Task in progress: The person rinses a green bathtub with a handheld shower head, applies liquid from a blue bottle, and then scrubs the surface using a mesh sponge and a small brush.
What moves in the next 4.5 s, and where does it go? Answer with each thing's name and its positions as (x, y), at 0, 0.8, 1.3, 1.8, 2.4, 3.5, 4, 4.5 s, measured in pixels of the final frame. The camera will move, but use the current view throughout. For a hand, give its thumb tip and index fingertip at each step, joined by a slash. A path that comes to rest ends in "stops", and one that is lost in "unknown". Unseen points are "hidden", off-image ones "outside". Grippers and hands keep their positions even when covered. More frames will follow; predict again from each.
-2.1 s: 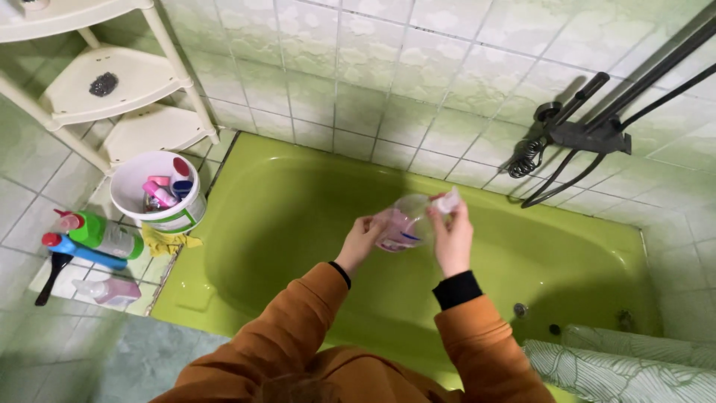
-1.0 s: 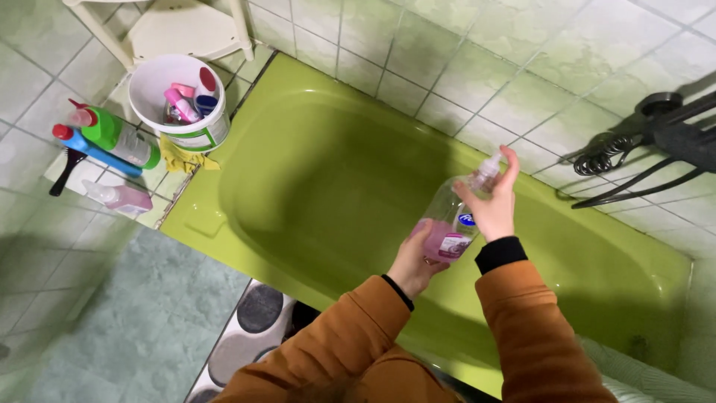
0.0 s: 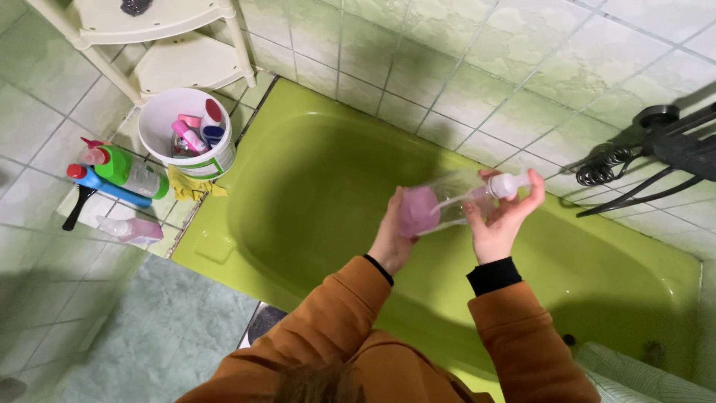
clear pump bottle of pink soap: (453, 203) (434, 227) (443, 198) (435, 187) (446, 194) (451, 215) (451, 218) (476, 202)
left hand: (404, 183)/(417, 180) (402, 225)/(417, 243) (404, 194)/(416, 199) (408, 193)/(380, 166) (397, 189)/(421, 191) (415, 199)/(434, 212) (428, 209)/(442, 227) (440, 198)/(442, 198)
right hand: (465, 197)/(532, 170) (442, 195)/(476, 167) (502, 140)/(498, 145) (504, 160)/(507, 179) (531, 140)/(527, 171) (496, 149)/(506, 152) (466, 177)/(508, 141) (513, 146)/(534, 143)

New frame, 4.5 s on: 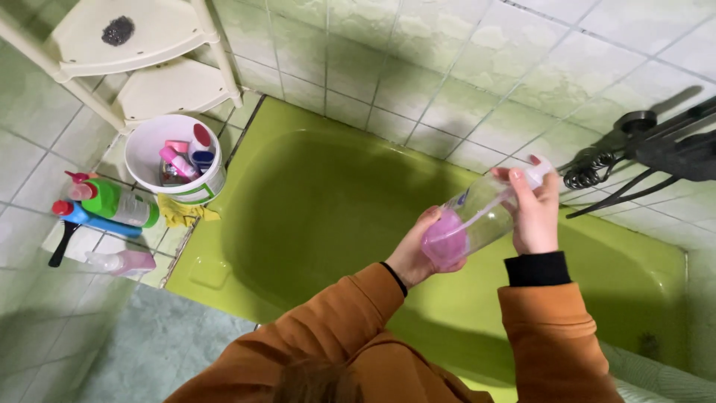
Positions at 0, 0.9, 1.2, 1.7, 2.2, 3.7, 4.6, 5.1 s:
clear pump bottle of pink soap: (475, 217) (462, 220) (471, 247) (494, 245) (374, 235) (201, 267) stops
blue bottle with red cap: (98, 222) (98, 222) (98, 222) (98, 222) (98, 222) (75, 213) outside (353, 318)
left hand: (440, 216)/(441, 215) (449, 255)/(418, 195) (423, 223)/(454, 246) (469, 297)/(423, 204) (376, 269)/(337, 218) (101, 228)/(68, 203) (15, 274)/outside (347, 290)/(317, 247)
right hand: (511, 166)/(530, 160) (526, 177)/(513, 185) (523, 194)/(501, 181) (563, 191)/(543, 195) (374, 194)/(371, 200) (237, 272)/(220, 233) (198, 264)/(194, 223) (334, 338)/(358, 241)

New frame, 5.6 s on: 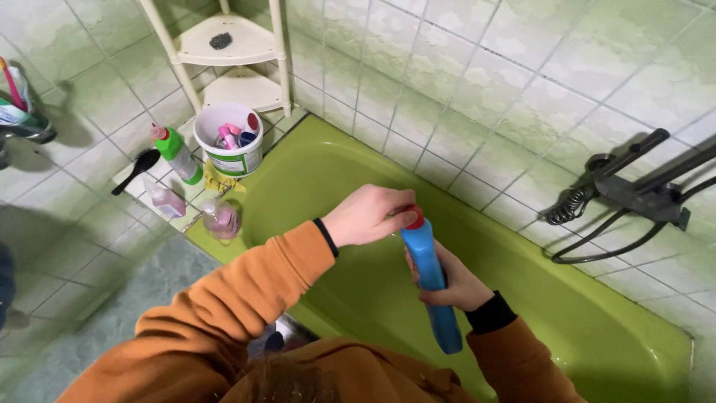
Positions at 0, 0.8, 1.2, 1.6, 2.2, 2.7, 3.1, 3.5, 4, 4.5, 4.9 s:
blue bottle with red cap: (432, 282) (431, 269) (427, 264) (423, 237) (526, 304) (500, 310) (570, 356) (634, 394) (712, 391) (561, 296) (507, 278)
left hand: (413, 210)/(406, 217) (437, 296)/(420, 287) (336, 229)/(333, 248) (315, 222)/(317, 238) (365, 210)/(365, 225) (412, 213)/(408, 227) (427, 220)/(422, 234) (482, 243)/(475, 256) (513, 260)/(505, 273) (451, 225)/(448, 239) (396, 200)/(396, 216)
right hand: (412, 303)/(407, 259) (425, 259)/(433, 258) (411, 256)/(417, 256) (404, 240)/(416, 227) (508, 297)/(527, 300) (489, 305)/(491, 308) (556, 345)/(571, 364) (620, 389)/(621, 395) (685, 374)/(693, 395) (540, 282)/(543, 290) (499, 278)/(524, 277)

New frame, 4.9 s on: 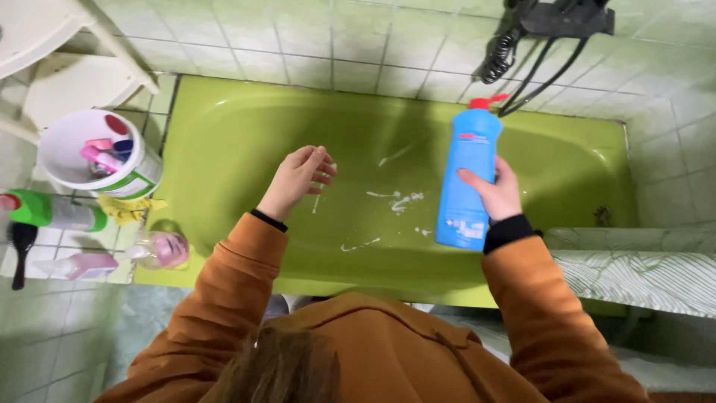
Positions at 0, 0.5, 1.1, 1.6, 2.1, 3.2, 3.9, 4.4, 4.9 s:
blue bottle with red cap: (468, 177) (451, 173) (446, 242) (452, 250) (432, 233) (269, 142) (252, 99) (227, 144) (194, 99)
left hand: (324, 148)/(332, 162) (287, 155)/(297, 168) (260, 161)/(273, 175) (291, 163)/(300, 176) (294, 184)/(304, 195) (95, 240)/(123, 242) (66, 165)/(96, 171) (217, 147)/(187, 111) (204, 101)/(183, 87)
right hand: (457, 171)/(478, 155) (439, 172)/(465, 154) (428, 231)/(432, 218) (435, 235)/(439, 221) (416, 222)/(419, 207) (239, 144)/(261, 122) (238, 95)/(249, 67) (239, 156)/(242, 133) (262, 147)/(267, 118)

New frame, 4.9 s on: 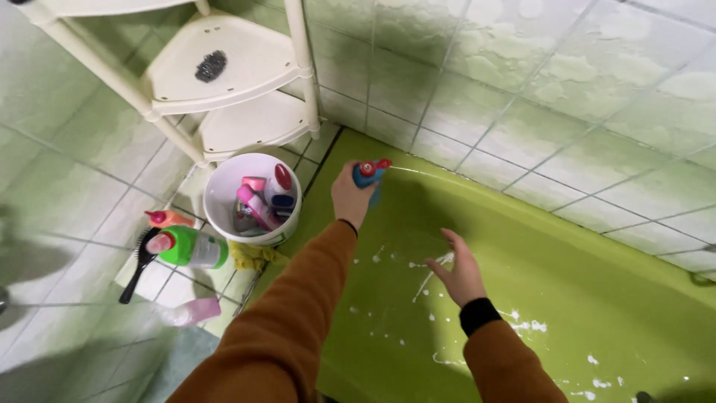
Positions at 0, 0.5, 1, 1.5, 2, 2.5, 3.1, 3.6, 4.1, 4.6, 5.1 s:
blue bottle with red cap: (368, 180) (353, 139) (349, 121) (347, 135) stops
left hand: (377, 185)/(362, 165) (358, 146)/(347, 129) (348, 130)/(336, 109) (393, 200)/(367, 167) (509, 346)/(507, 281) outside outside outside outside outside outside
right hand: (427, 263)/(442, 229) (410, 204)/(427, 173) (413, 191)/(430, 154) (475, 243)/(504, 206) outside/(661, 399) outside outside outside outside outside outside

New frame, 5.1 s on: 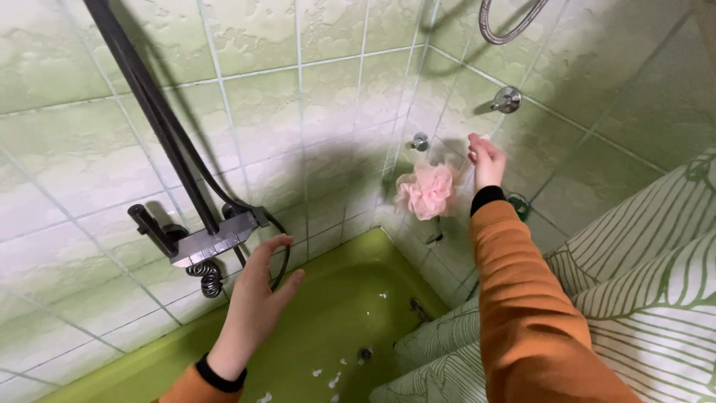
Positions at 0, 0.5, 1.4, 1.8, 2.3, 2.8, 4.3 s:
pink mesh sponge: (426, 188) (380, 212) outside outside outside outside outside
small grey scrub brush: (436, 229) (406, 255) outside outside outside outside outside
left hand: (302, 273)/(291, 241) (286, 291)/(276, 251) outside outside outside outside outside
right hand: (472, 140)/(468, 137) (424, 136)/(404, 139) outside outside outside outside outside

